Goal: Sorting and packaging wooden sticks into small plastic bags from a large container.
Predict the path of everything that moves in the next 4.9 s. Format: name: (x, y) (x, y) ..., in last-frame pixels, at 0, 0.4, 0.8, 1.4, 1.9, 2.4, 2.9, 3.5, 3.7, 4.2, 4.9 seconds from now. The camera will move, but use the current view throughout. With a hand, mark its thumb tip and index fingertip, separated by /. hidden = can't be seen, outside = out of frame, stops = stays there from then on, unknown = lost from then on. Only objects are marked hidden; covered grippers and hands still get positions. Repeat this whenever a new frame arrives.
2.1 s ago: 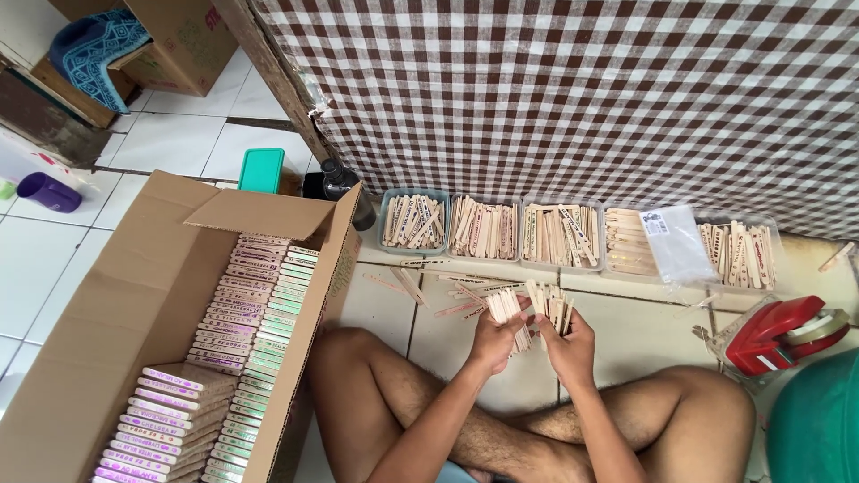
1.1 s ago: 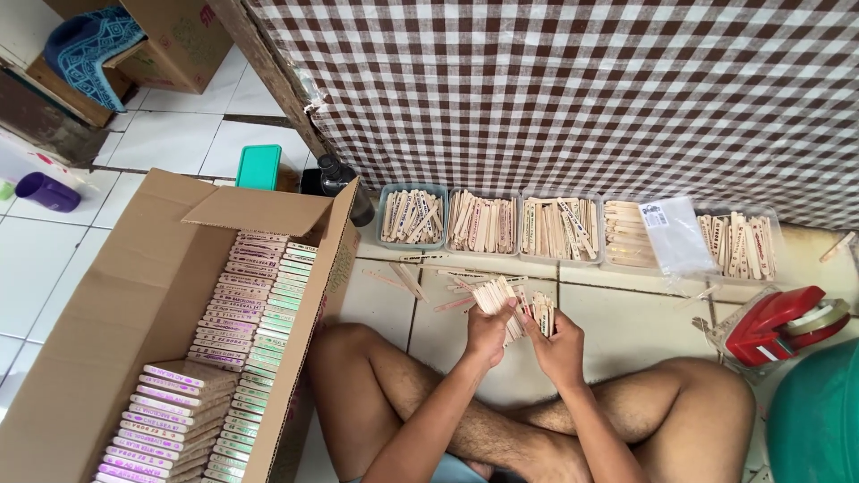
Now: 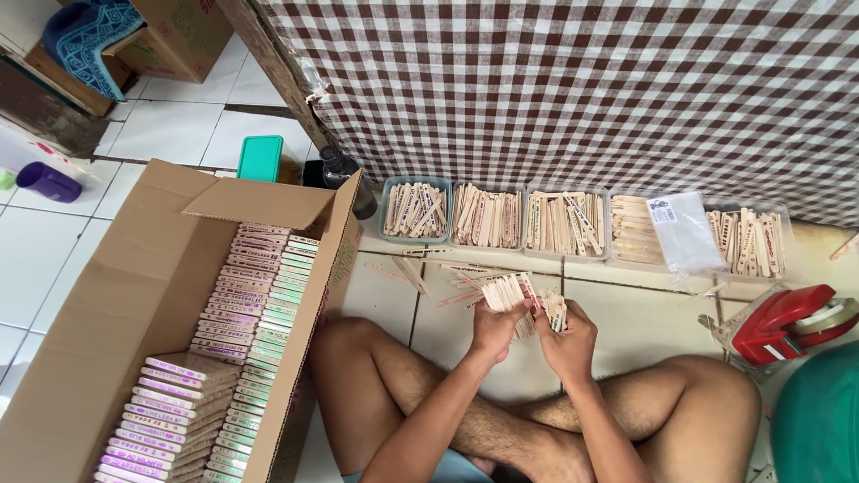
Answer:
handful of printed wooden sticks: (553, 311) (563, 307) (559, 289) (546, 295) (538, 301) (550, 303) (554, 298) (555, 298) (555, 300) (550, 310) (562, 301)
right hand: (538, 307)/(542, 310) (544, 301)/(542, 303) (546, 287)/(546, 288) (538, 305)/(549, 292) (528, 307)/(531, 303) (532, 308)/(538, 316) (541, 306)/(544, 299) (540, 309)/(545, 299) (540, 306)/(546, 297) (535, 310)/(542, 309) (539, 307)/(551, 302)

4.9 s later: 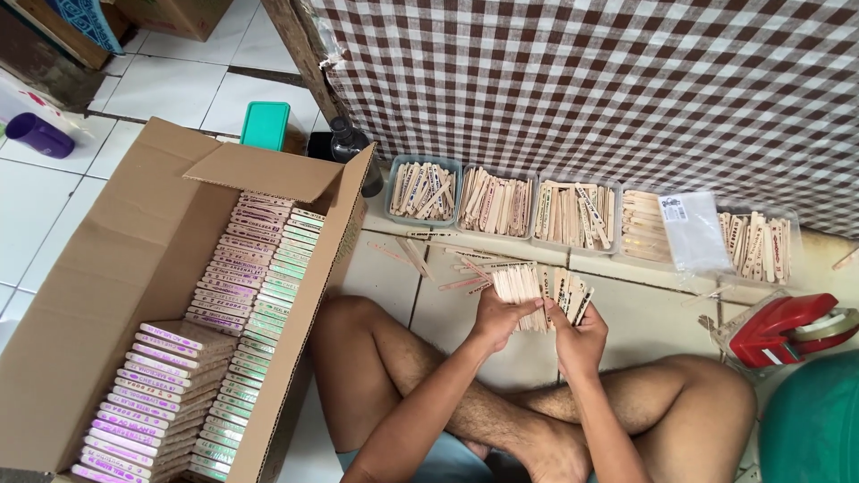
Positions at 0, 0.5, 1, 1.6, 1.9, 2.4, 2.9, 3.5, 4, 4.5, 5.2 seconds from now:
bundle of plain wooden sticks: (518, 287) (517, 286) (515, 286) (506, 285) (501, 285) (504, 283) (505, 285) (506, 284) (501, 281) (449, 258) (471, 267)
handful of printed wooden sticks: (569, 295) (561, 296) (564, 299) (552, 299) (549, 300) (554, 303) (571, 297) (561, 298) (561, 296) (557, 280) (541, 274)
left hand: (549, 303)/(532, 283) (544, 300)/(529, 283) (542, 295)/(534, 285) (537, 298)/(527, 291) (531, 295)/(519, 283) (535, 297)/(520, 280) (536, 300)/(520, 283) (539, 297)/(523, 282) (534, 291)/(517, 275) (475, 255)/(454, 242) (501, 267)/(485, 258)
right hand: (546, 300)/(558, 295) (544, 302)/(551, 296) (543, 309)/(551, 297) (536, 309)/(543, 298) (524, 308)/(534, 304) (528, 309)/(539, 306) (541, 305)/(552, 302) (532, 309)/(546, 305) (538, 303)/(548, 301) (538, 272)/(544, 276) (517, 276)/(520, 277)

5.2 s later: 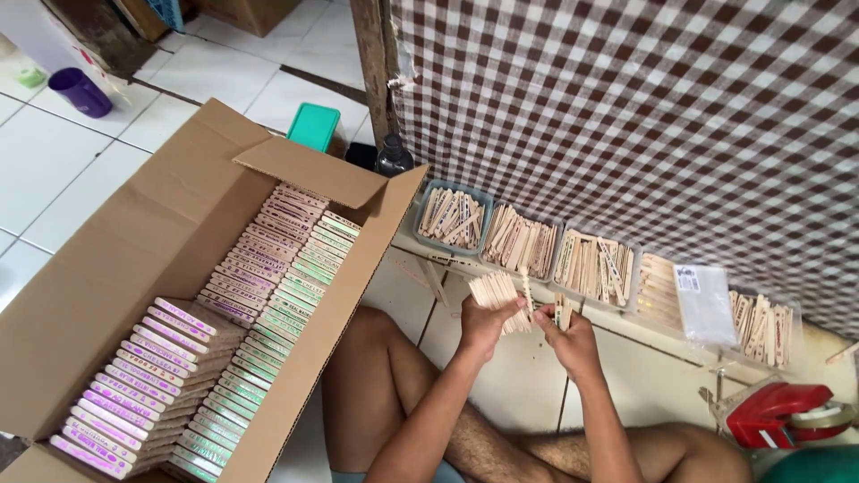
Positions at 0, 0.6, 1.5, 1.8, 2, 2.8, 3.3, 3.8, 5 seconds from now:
bundle of plain wooden sticks: (497, 294) (450, 278) (495, 295) (471, 287) (484, 292) (514, 311) (516, 311) (480, 287) (604, 341)
handful of printed wooden sticks: (562, 313) (536, 293) (565, 320) (547, 331) (556, 323) (565, 343) (566, 341) (518, 298) hidden
left hand: (527, 298)/(511, 287) (468, 281)/(453, 277) (523, 304)/(508, 292) (498, 289)/(482, 276) (511, 300)/(497, 286) (545, 324)/(526, 309) (545, 321)/(527, 306) (506, 292)/(486, 274) (621, 355)/(621, 347)
right hand: (540, 310)/(541, 312) (527, 302)/(531, 298) (545, 315)/(542, 324) (541, 322)/(543, 323) (546, 324)/(551, 324) (545, 330)/(551, 321) (546, 328)/(551, 321) (514, 304)/(517, 289) (634, 365)/(623, 356)

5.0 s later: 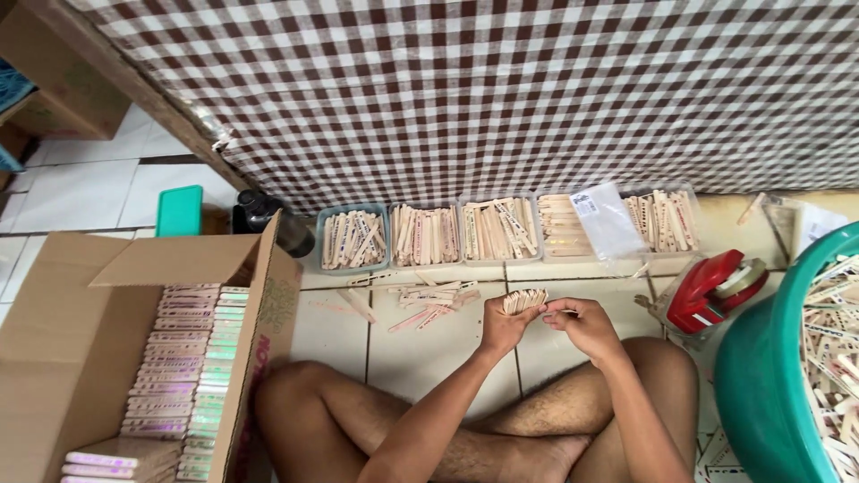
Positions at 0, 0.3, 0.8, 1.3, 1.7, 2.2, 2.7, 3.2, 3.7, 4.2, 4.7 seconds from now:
bundle of plain wooden sticks: (523, 303) (538, 313) (524, 292) (527, 302) (496, 308) (481, 321) (482, 318) (488, 328) (497, 342) stops
left hand: (542, 310)/(540, 302) (555, 314)/(546, 318) (555, 313)/(546, 318) (551, 314)/(544, 316) (524, 304)/(510, 300) (502, 311)/(491, 316) (497, 313)/(489, 314) (486, 319)/(475, 317) (489, 351)/(485, 319) (493, 360)/(489, 324) (492, 360)/(489, 322)
right hand: (556, 315)/(545, 310) (535, 277)/(527, 268) (502, 281)/(514, 282) (518, 261)/(508, 267) (525, 321)/(524, 306) (500, 350)/(500, 314) (502, 354)/(501, 326) (500, 355)/(498, 335) (500, 363)/(498, 343) (510, 358)/(508, 338) (499, 344)/(507, 332)

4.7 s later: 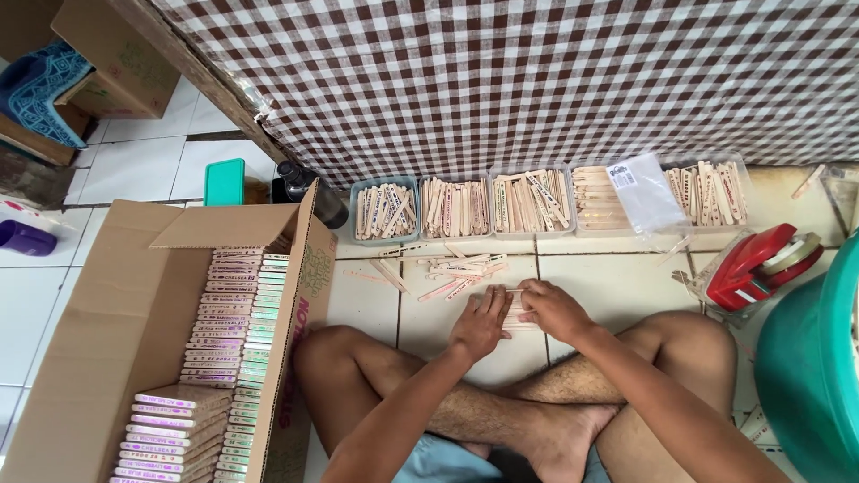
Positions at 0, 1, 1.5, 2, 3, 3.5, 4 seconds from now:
bundle of plain wooden sticks: (518, 310) (521, 310) (521, 312) (520, 309) (535, 306) (531, 292) (555, 309)
small clear plastic bag: hidden hidden hidden hidden hidden (656, 201) (581, 261)
left hand: (510, 333)/(510, 296) (509, 332)/(509, 298) (508, 336)/(509, 298) (509, 333)/(507, 299) (532, 307)/(534, 278) (655, 239)/(640, 230) (558, 249)/(552, 238)
right hand: (519, 318)/(527, 307) (513, 330)/(520, 292) (509, 314)/(510, 287) (526, 288)/(539, 274) (546, 327)/(535, 307) (557, 313)/(557, 303) (565, 328)/(556, 310)

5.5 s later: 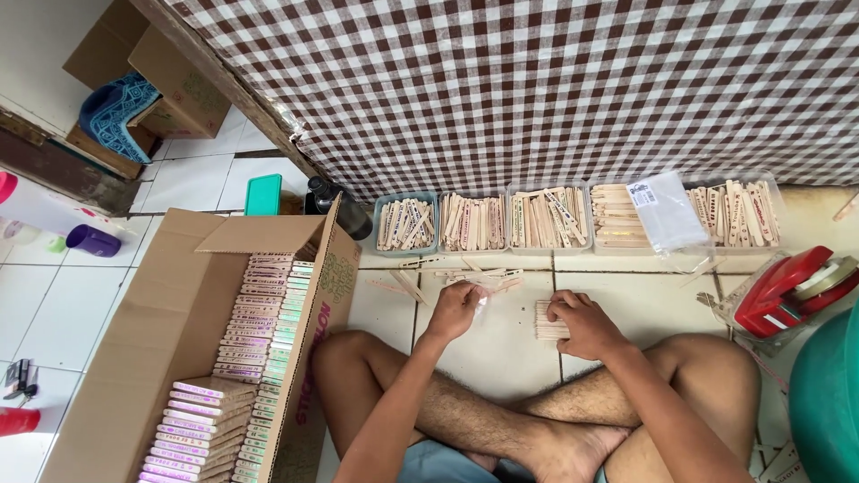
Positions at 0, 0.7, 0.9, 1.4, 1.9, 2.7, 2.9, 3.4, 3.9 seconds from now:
small clear plastic bag: (479, 302) (467, 323) (473, 325) (491, 307) (503, 319) (508, 324) (505, 323) (501, 318) (512, 317)
left hand: (482, 293)/(484, 302) (500, 336)/(497, 320) (509, 332)/(501, 328) (522, 332)/(505, 333) (515, 329)/(521, 325) (540, 339)/(527, 333) (532, 337)/(528, 337) (530, 323)/(524, 325) (525, 318)/(524, 314)
right hand: (560, 345)/(555, 322) (562, 342)/(557, 336) (561, 344)/(557, 341) (555, 342)/(557, 331) (552, 340)/(552, 329) (549, 340)/(553, 328) (548, 340)/(553, 328) (554, 340)/(561, 324) (556, 340)/(564, 322)

